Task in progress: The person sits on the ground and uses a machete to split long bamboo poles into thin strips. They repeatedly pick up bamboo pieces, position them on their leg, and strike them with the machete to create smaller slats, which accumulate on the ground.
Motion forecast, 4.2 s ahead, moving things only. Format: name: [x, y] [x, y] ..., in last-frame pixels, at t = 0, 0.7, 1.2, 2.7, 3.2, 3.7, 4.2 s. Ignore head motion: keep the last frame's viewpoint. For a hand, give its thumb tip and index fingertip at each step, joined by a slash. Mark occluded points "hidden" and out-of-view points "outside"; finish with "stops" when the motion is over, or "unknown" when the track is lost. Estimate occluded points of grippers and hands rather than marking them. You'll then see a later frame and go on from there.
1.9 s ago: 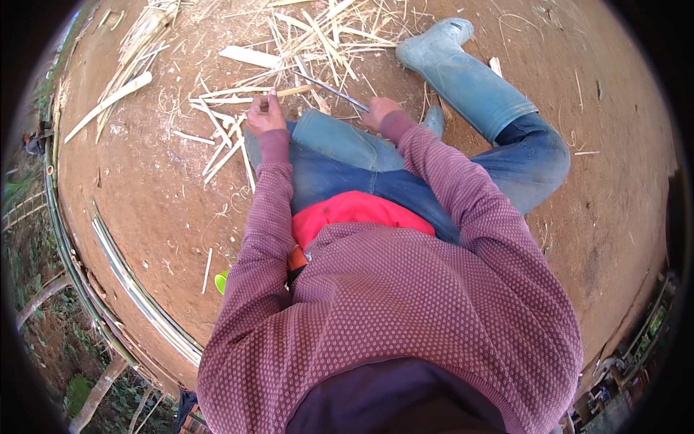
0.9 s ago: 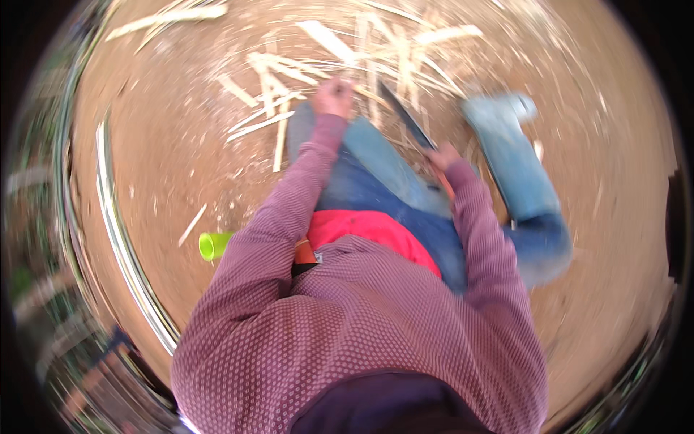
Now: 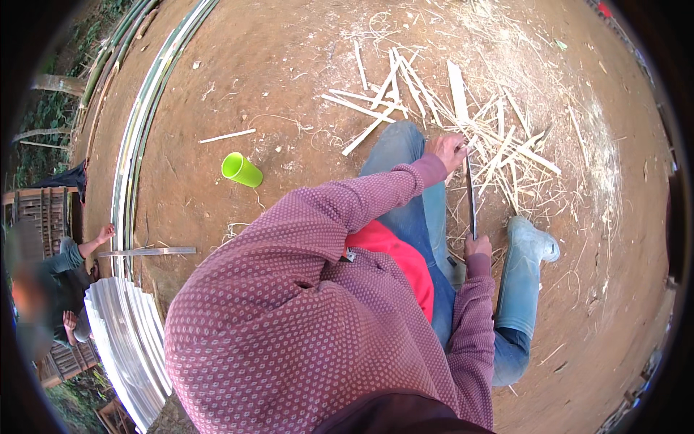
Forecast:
machete: [472, 201] [475, 195] [473, 198] [457, 189] [466, 205] [464, 200] [468, 207]
short thin bamboo stick: [471, 146] [475, 151] [476, 160] [450, 158] [445, 155] [444, 155] [452, 165]
left hand: [466, 148]/[458, 149] [475, 151]/[467, 149] [476, 153]/[470, 150] [442, 153]/[444, 148] [435, 147]/[436, 141] [442, 150]/[438, 145] [451, 157]/[449, 153]
right hand: [468, 230]/[473, 238] [470, 223]/[471, 235] [470, 227]/[468, 238] [457, 226]/[459, 229] [463, 234]/[468, 239] [466, 235]/[472, 241] [468, 242]/[471, 249]

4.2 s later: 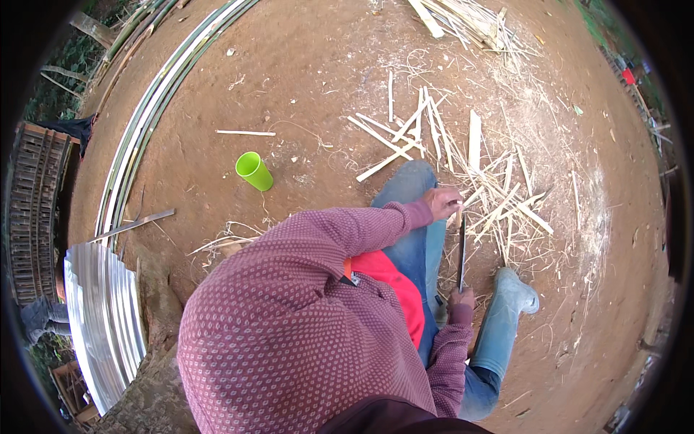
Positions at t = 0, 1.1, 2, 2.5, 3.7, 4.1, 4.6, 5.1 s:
machete: [462, 255] [461, 255] [460, 239] [451, 229] [505, 210] [502, 216] [462, 232] [457, 236]
short thin bamboo stick: [459, 215] [458, 212] [457, 204] [455, 198] [445, 213] stops
left hand: [460, 207]/[458, 202] [457, 205]/[456, 198] [447, 193]/[451, 187] [447, 189]/[447, 185] [431, 199]/[439, 194] [435, 194]/[438, 188] [442, 205]/[446, 198] [443, 207]/[446, 199]
right hand: [455, 287]/[457, 294] [456, 280]/[460, 289] [450, 268]/[451, 273] [450, 269]/[451, 274] [483, 246]/[482, 245] [484, 251]/[484, 254] [455, 262]/[458, 262] [452, 267]/[456, 265]

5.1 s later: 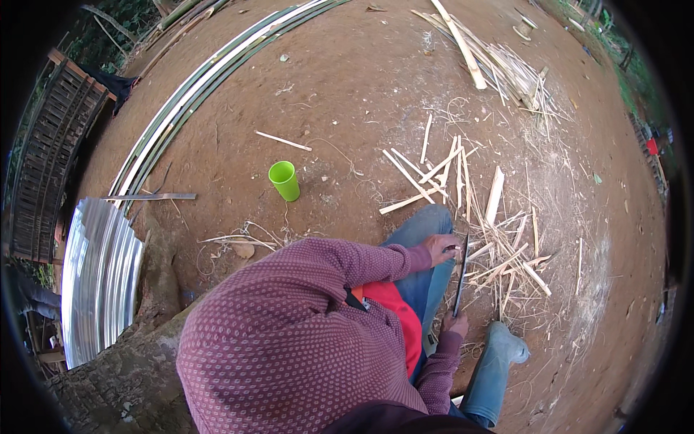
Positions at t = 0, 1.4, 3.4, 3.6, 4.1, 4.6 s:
left hand: [454, 252]/[458, 246] [453, 250]/[458, 246] [448, 240]/[450, 237] [448, 249]/[452, 245] [450, 252]/[454, 248] [447, 240]/[448, 237]
right hand: [450, 310]/[454, 310] [450, 314]/[453, 320] [453, 301]/[446, 316] [455, 297]/[444, 314] [448, 304]/[440, 317] [449, 310]/[443, 325]

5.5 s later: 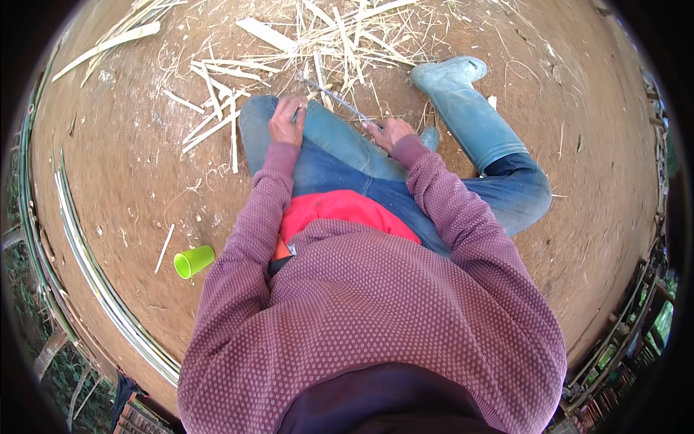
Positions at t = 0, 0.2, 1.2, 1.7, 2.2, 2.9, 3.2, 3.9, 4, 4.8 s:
machete: [345, 104] [339, 102] [348, 103] [337, 99] [340, 105] [349, 104] [349, 107] [346, 106] [359, 107] [348, 106]
short thin bamboo stick: [309, 98] [310, 97] [303, 95] [296, 94] [300, 93] [307, 93] [308, 95] [294, 96] [300, 96] [303, 98]
left hand: [300, 106]/[301, 97] [304, 108]/[305, 99] [294, 105]/[293, 98] [287, 102]/[285, 96] [286, 104]/[286, 98] [294, 102]/[292, 99] [294, 102]/[292, 99] [281, 101]/[279, 101] stops

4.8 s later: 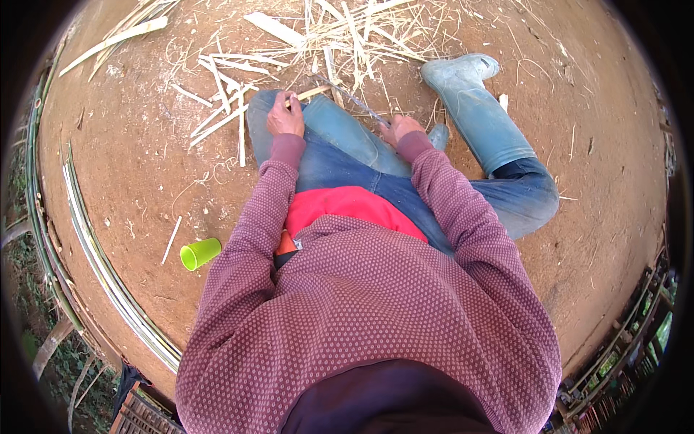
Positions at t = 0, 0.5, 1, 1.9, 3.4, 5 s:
machete: [356, 101] [356, 101] [366, 104] [371, 97] [370, 97] [344, 94]
left hand: [292, 96]/[290, 96] [294, 96]/[292, 97] [298, 95]/[297, 95] [295, 93]/[294, 96] [165, 52]/[162, 52] [283, 99]/[279, 100]
right hand: [379, 125]/[393, 128] [384, 129]/[397, 130] [383, 125]/[394, 126] [394, 121]/[407, 121] [391, 125]/[401, 128] [376, 122]/[379, 119]

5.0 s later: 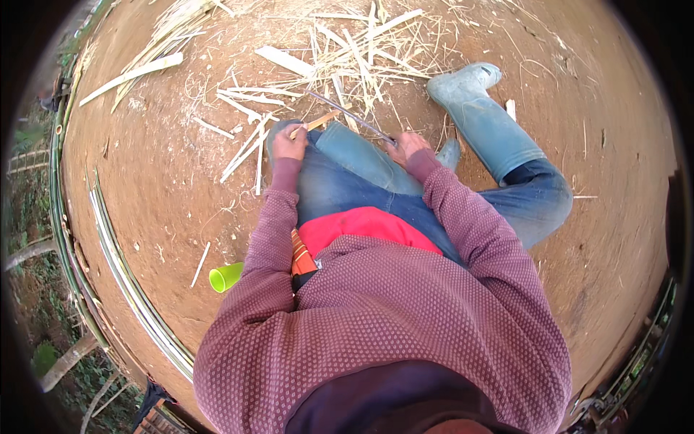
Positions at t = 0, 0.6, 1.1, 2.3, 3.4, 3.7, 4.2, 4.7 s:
machete: [358, 119] [352, 124] [352, 122] [369, 129] [369, 138] [361, 123] [365, 124] [368, 123]
short flat bamboo slat: [317, 123] [331, 117] [333, 119] [318, 118] [325, 125] [338, 112] [336, 114] [331, 114]
left hand: [301, 128]/[299, 129] [323, 119]/[322, 128] [321, 121]/[326, 128] [310, 121]/[317, 128] [324, 133]/[328, 125] [331, 128]/[334, 119] [326, 126]/[329, 117] [321, 125]/[321, 117]
right hand: [390, 144]/[394, 141] [379, 150]/[386, 148] [379, 146]/[387, 147] [409, 157]/[414, 149] [386, 153]/[399, 144] [395, 147]/[400, 143] [398, 148]/[403, 143] [399, 145]/[406, 138]

